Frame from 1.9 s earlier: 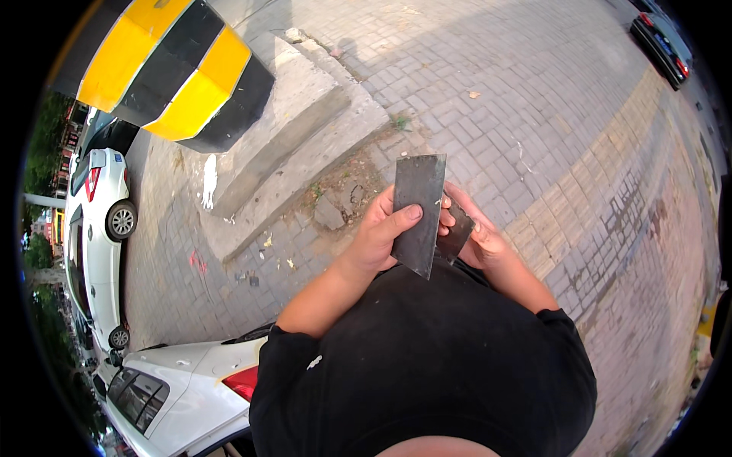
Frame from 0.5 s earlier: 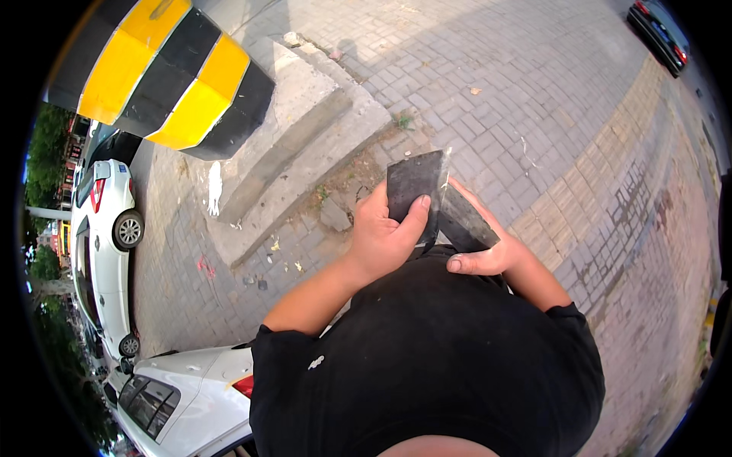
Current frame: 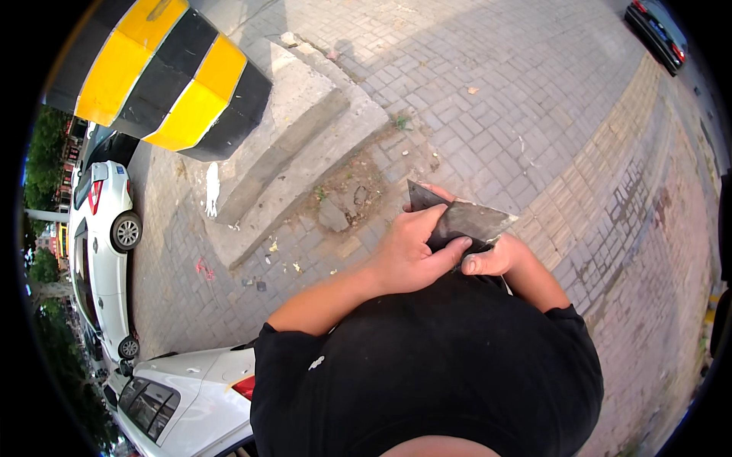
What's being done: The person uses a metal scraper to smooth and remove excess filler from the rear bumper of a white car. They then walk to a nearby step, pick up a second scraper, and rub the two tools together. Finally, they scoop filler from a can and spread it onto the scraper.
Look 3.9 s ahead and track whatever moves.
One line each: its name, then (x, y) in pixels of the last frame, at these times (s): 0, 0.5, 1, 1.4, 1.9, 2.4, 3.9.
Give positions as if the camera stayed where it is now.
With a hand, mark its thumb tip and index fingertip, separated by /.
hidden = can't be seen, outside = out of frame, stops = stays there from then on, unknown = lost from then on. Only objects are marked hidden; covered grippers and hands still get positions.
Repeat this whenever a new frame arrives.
wide gray metal scraper: (467, 225) (434, 204) (352, 175) (421, 222) (393, 197) (401, 204) (433, 196)
dark metal scraper: (426, 198) (474, 215) (468, 196) (455, 223) (459, 223) (462, 233) (473, 220)
left hand: (458, 230)/(455, 204) (443, 215)/(443, 195) (358, 172)/(355, 159) (421, 221)/(431, 198) (399, 194)/(392, 179) (416, 213)/(412, 191) (439, 215)/(433, 199)
right hand: (471, 261)/(431, 187) (480, 249)/(441, 173) (479, 213)/(463, 185) (445, 224)/(430, 192) (481, 242)/(434, 190) (459, 267)/(437, 199) (465, 254)/(438, 176)

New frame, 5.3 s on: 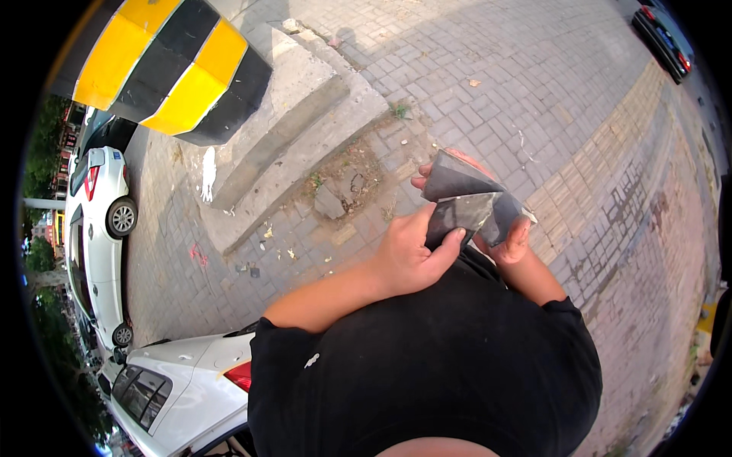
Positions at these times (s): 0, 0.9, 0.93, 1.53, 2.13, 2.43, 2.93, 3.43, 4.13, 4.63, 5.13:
wide gray metal scraper: (460, 217) (434, 197) (434, 199) (411, 188) (413, 195) (414, 195) (426, 205) (445, 198) (418, 182) (366, 170) (399, 180)
dark metal scraper: (475, 189) (458, 234) (458, 236) (458, 221) (456, 220) (455, 216) (456, 221) (466, 224) (457, 214) (490, 204) (473, 209)
left hand: (458, 232)/(449, 209) (435, 206)/(430, 185) (435, 206)/(431, 185) (421, 193)/(415, 173) (419, 205)/(413, 189) (421, 200)/(412, 188) (429, 213)/(417, 202) (447, 215)/(437, 192) (433, 198)/(428, 175) (368, 168)/(366, 150) (407, 179)/(407, 163)
right hand: (543, 227)/(446, 150) (489, 235)/(423, 223) (488, 236)/(423, 226) (432, 252)/(438, 183) (426, 258)/(430, 184) (426, 257)/(433, 174) (428, 258)/(419, 187) (440, 262)/(423, 189) (439, 247)/(424, 199) (493, 172)/(437, 167) (457, 185)/(427, 195)

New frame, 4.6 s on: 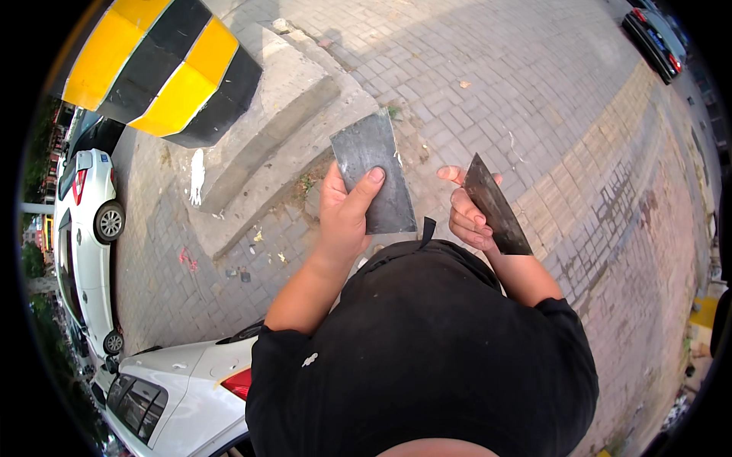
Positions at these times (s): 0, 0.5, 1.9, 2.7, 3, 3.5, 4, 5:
wide gray metal scraper: (374, 174) (406, 184) (382, 187) (403, 180) (382, 171) (463, 209) (451, 202) (413, 199)
dark metal scraper: (496, 207) (477, 212) (450, 185) (451, 231) (442, 221) (417, 197) (410, 181) (458, 241)
left hand: (377, 171)/(374, 153) (415, 183)/(413, 166) (374, 197)/(376, 176) (419, 186)/(404, 168) (399, 171)/(385, 163) (457, 230)/(449, 202) (453, 222)/(428, 212) (421, 204)/(412, 185)
right hand: (498, 175)/(443, 171) (461, 188)/(433, 198) (453, 194)/(431, 188) (452, 248)/(425, 190) (444, 258)/(425, 193) (451, 236)/(417, 193) (444, 213)/(429, 206) (492, 257)/(419, 192)

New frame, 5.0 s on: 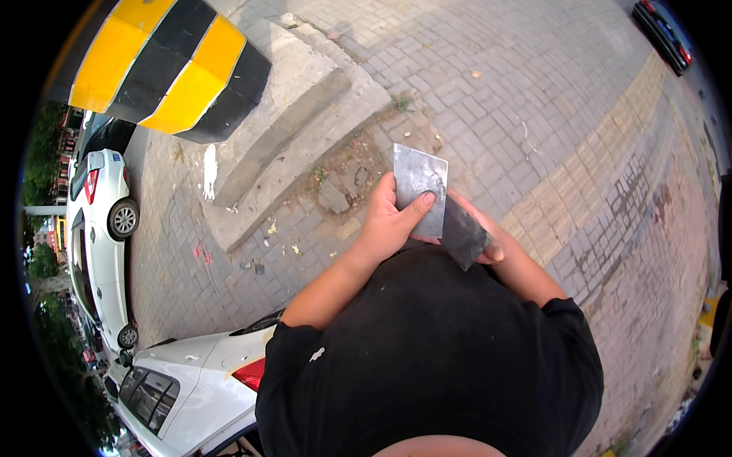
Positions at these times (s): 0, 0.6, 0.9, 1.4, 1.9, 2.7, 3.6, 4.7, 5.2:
wide gray metal scraper: (420, 190) (422, 172) (418, 173) (455, 202) (420, 162) hidden (625, 285) (512, 441) (505, 419)
dark metal scraper: (465, 233) (465, 224) (463, 216) (410, 188) (468, 233) hidden (491, 339) (512, 437) (503, 418)
left hand: (427, 195)/(419, 175) (443, 189)/(432, 162) (436, 192)/(426, 170) (454, 225)/(435, 196) (422, 176)/(410, 169) (442, 224)/(434, 222) (626, 292)/(624, 292) (514, 444)/(518, 439) (501, 426)/(499, 426)
right hand: (498, 250)/(426, 183) (479, 250)/(424, 186) (493, 243)/(422, 176) (476, 218)/(418, 183) (503, 234)/(471, 214) (491, 321)/(488, 321) (502, 340)/(495, 333) (512, 441)/(508, 437) (507, 421)/(502, 417)

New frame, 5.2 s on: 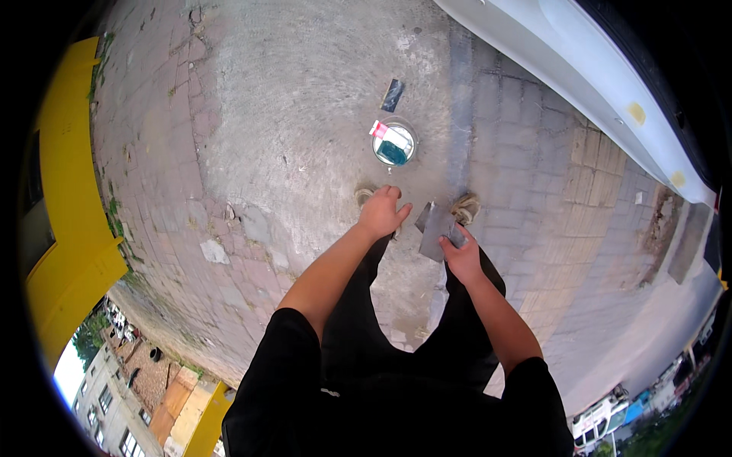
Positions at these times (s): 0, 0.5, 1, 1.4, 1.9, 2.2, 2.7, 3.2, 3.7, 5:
wide gray metal scraper: (437, 232) (455, 161) (439, 131) (451, 133) (458, 149) (442, 144) (430, 126) (408, 114) (437, 127) (425, 128)
dark metal scraper: (453, 233) (474, 163) (463, 132) (472, 135) (476, 150) (463, 145) (450, 134) (459, 123) (462, 126) (439, 125)
round can lid with small tube and teal piece: (392, 145) (396, 144) (398, 144) (393, 138) (354, 147) stops
left hand: (409, 207)/(397, 197) (395, 176)/(414, 137) (389, 169)/(411, 139) (385, 157)/(392, 116) (364, 152)/(338, 130) (356, 135)/(336, 121) (448, 153)/(411, 101) (409, 109)/(422, 102) (425, 120)/(443, 118) (418, 122)/(431, 120)
right hand: (439, 238)/(445, 224) (460, 163)/(465, 148) (445, 132)/(450, 117) (455, 136)/(461, 121) (463, 153)/(467, 139) (448, 147)/(452, 135) (453, 128)/(440, 120) (476, 118)/(466, 117) (459, 132)/(450, 122) (417, 223)/(415, 210)

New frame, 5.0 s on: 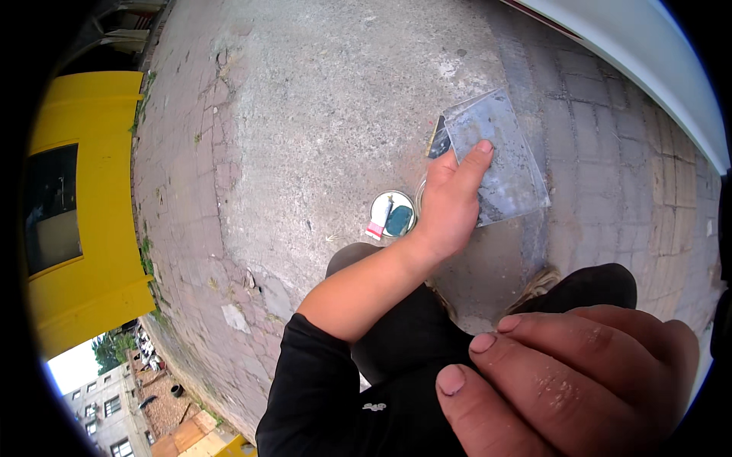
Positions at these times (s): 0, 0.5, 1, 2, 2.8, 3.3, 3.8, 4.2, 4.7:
wide gray metal scraper: (496, 158) (485, 160) (428, 135) (366, 117) (369, 115) (403, 103) (382, 73) (463, 101) (539, 162)
dark metal scraper: (520, 149) (491, 159) (476, 134) (455, 192) (456, 206) (461, 212) (530, 191) (654, 236) (604, 240)
left hand: (483, 145)/(503, 143) (482, 144)/(502, 169) (408, 103)/(438, 132) (359, 105)/(378, 116) (362, 104)/(380, 112) (388, 98)/(386, 82) (374, 74)/(374, 61) (440, 88)/(455, 80) (492, 144)/(535, 116)
right hand: (499, 389)/(500, 365) (505, 227)/(489, 136) (478, 158)/(464, 118) (449, 209)/(449, 196) (459, 209)/(453, 207) (471, 219)/(456, 210) (549, 218)/(521, 177) (653, 282)/(653, 202) (600, 271)/(594, 244)

